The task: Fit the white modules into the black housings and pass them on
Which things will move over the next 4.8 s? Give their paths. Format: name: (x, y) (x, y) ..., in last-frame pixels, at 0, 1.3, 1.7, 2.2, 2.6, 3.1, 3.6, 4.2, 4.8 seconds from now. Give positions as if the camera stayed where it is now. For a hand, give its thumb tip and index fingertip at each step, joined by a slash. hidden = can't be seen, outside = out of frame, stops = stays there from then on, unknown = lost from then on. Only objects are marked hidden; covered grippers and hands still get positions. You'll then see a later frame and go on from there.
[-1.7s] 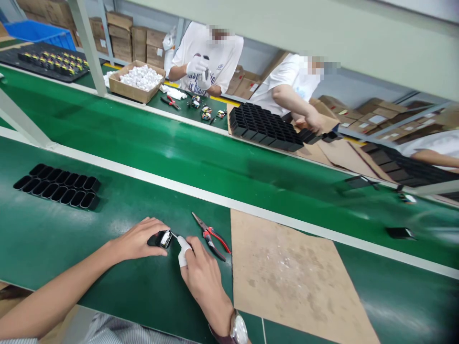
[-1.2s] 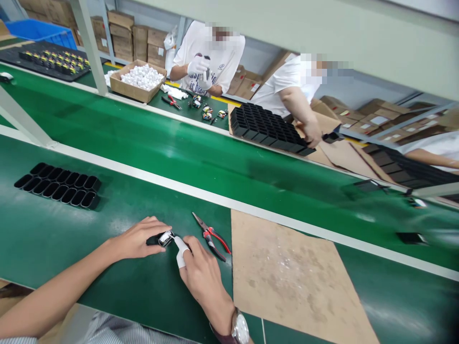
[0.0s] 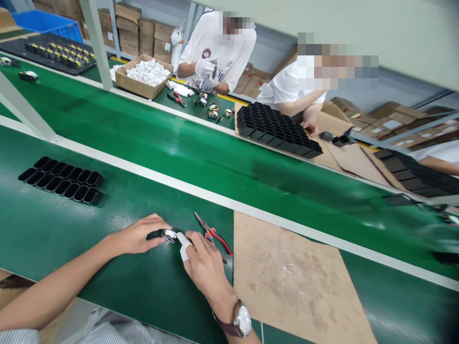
black housing with white module: (164, 234) (174, 238) (173, 228) (170, 228) (171, 239) (166, 244) stops
metal tweezers: (178, 234) (182, 242) (183, 243) (188, 238) (187, 241) (181, 243) stops
left hand: (164, 240)/(174, 230) (165, 242)/(173, 234) (165, 239)/(171, 232) (164, 239)/(169, 230) (165, 242)/(176, 225) (167, 249)/(176, 231) stops
right hand: (191, 247)/(183, 250) (182, 246)/(177, 233) (182, 247)/(177, 237) (194, 248)/(191, 233) (197, 255)/(192, 240) (194, 257)/(186, 250) stops

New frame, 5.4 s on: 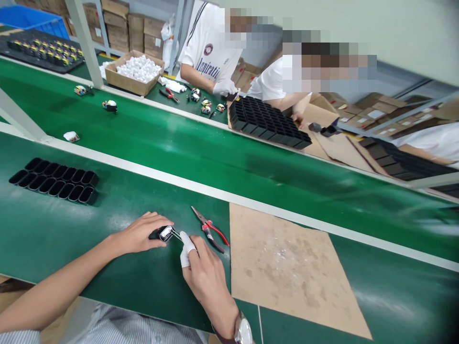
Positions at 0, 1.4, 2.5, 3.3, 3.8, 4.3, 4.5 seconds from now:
black housing with white module: (162, 233) (193, 213) (196, 156) stops
metal tweezers: (179, 236) (187, 233) (198, 227) (202, 237) stops
white module: (71, 137) (71, 137) (162, 187) (164, 219) (165, 224) (167, 229) (168, 228)
black housing: (88, 195) (88, 195) (88, 195) (87, 196) (150, 207) stops
left hand: (165, 244)/(174, 226) (168, 208)/(173, 202) (163, 192)/(168, 178) (97, 203)/(93, 206) (154, 213)/(153, 214) (159, 236)/(165, 216) (160, 236)/(164, 223)
right hand: (191, 250)/(181, 241) (208, 262)/(192, 247) (204, 255)/(195, 241) (161, 226)/(170, 209) (173, 235)/(166, 211) (167, 234)/(165, 213) (167, 240)/(170, 214)

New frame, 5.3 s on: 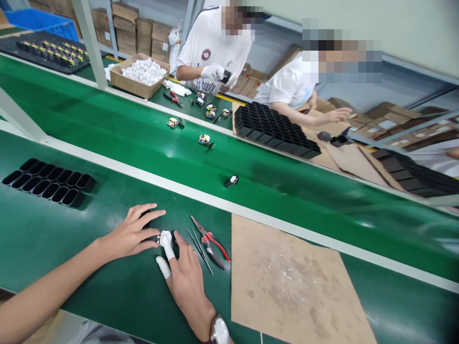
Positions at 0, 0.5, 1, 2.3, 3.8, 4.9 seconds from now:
black housing: (146, 218) (146, 218) (146, 218) (150, 234) stops
left hand: (157, 241)/(159, 235) (157, 242)/(158, 236) (147, 237)/(152, 201) (157, 248)/(158, 227) (160, 247)/(164, 228) (161, 249)/(163, 232)
right hand: (163, 257)/(164, 236) (169, 250)/(172, 224) (173, 245)/(175, 223) (173, 254)/(173, 235) (169, 250)/(170, 224) (166, 253)/(164, 241)

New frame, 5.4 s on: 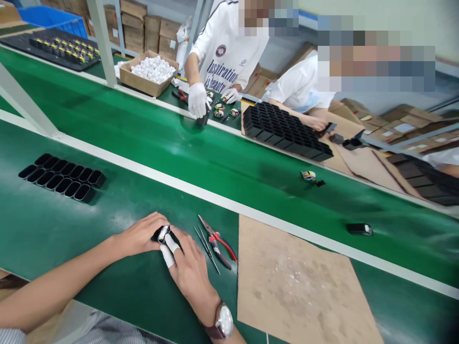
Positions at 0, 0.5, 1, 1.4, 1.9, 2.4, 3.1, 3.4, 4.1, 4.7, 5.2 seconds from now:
metal tweezers: (208, 250) (196, 244) (181, 244) (180, 243) (178, 242) (183, 242) (180, 241) (178, 241) (183, 243) (182, 242) (176, 241)
white module: (164, 233) (166, 236) (166, 240) stops
left hand: (167, 245)/(171, 230) (166, 249)/(173, 231) (168, 259)/(172, 234) (170, 264)/(171, 236) (170, 265)/(171, 238) (170, 250)/(176, 238) stops
right hand: (168, 248)/(165, 236) (198, 264)/(198, 248) (191, 261)/(183, 248) (193, 260)/(184, 255) (190, 257)/(182, 258) (199, 260)/(189, 262) (192, 251)/(185, 254) (191, 249)/(183, 251) (199, 258)/(190, 260) (199, 256)/(188, 258) (189, 249)/(182, 254)

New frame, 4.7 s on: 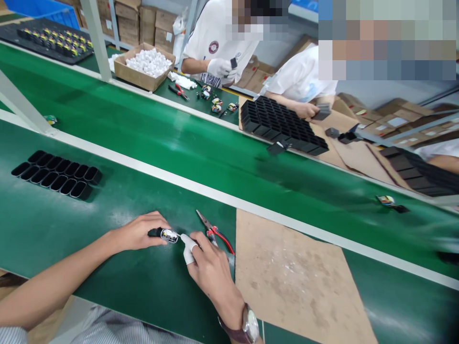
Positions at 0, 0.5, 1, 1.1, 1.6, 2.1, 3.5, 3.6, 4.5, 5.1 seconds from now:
metal tweezers: (181, 236) (175, 235) (175, 235) (176, 235) (182, 244) (177, 241) (191, 244) (189, 245) (187, 243) (196, 239)
white module: (170, 235) (167, 234) (165, 235) (165, 234) (165, 235) (163, 232) (173, 235) (173, 234) (217, 260) (205, 229)
black housing: (162, 234) (159, 233) (158, 234) (158, 233) (158, 235) (156, 232) (166, 234) (166, 234) (205, 261) (200, 228)
left hand: (168, 244)/(173, 232) (168, 243)/(173, 232) (167, 242)/(172, 232) (167, 242)/(171, 232) (167, 241)/(170, 232) (167, 241)/(170, 233) (167, 240)/(170, 233) (167, 240)/(170, 233) (173, 244)/(182, 230) (166, 220)/(170, 209)
right hand: (197, 249)/(187, 251) (187, 243)/(181, 248) (189, 243)/(181, 246) (191, 242)/(181, 244) (183, 249)/(176, 236) (175, 244)/(165, 229) (185, 244)/(181, 228) (186, 246)/(182, 231) (200, 261)/(188, 251) (211, 259)/(197, 248)

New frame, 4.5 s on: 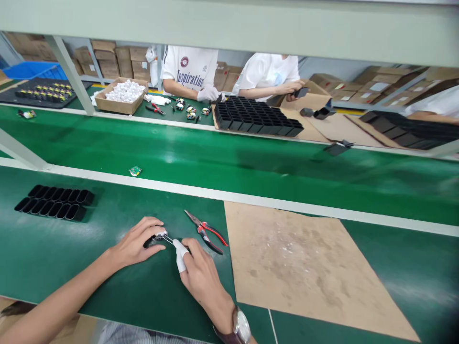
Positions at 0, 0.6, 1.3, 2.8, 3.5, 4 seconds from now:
metal tweezers: (171, 241) (181, 237) (187, 234) hidden (199, 240) (199, 240)
white module: (161, 235) (152, 215) (139, 162) stops
black housing: (155, 239) (151, 216) (141, 165) stops
white module: (135, 171) (135, 171) (135, 171) (135, 171) (137, 228) (149, 209)
black housing: (85, 198) (85, 198) (85, 198) (79, 199) (144, 216) (149, 221)
left hand: (162, 246)/(165, 230) (152, 224)/(154, 213) (161, 181)/(158, 169) (73, 201)/(71, 191) (146, 221)/(145, 224) (151, 235)/(150, 208)
right hand: (188, 257)/(175, 250) (200, 254)/(186, 246) (205, 255)/(191, 246) (160, 230)/(162, 204) (161, 240)/(155, 225) (166, 237)/(165, 215)

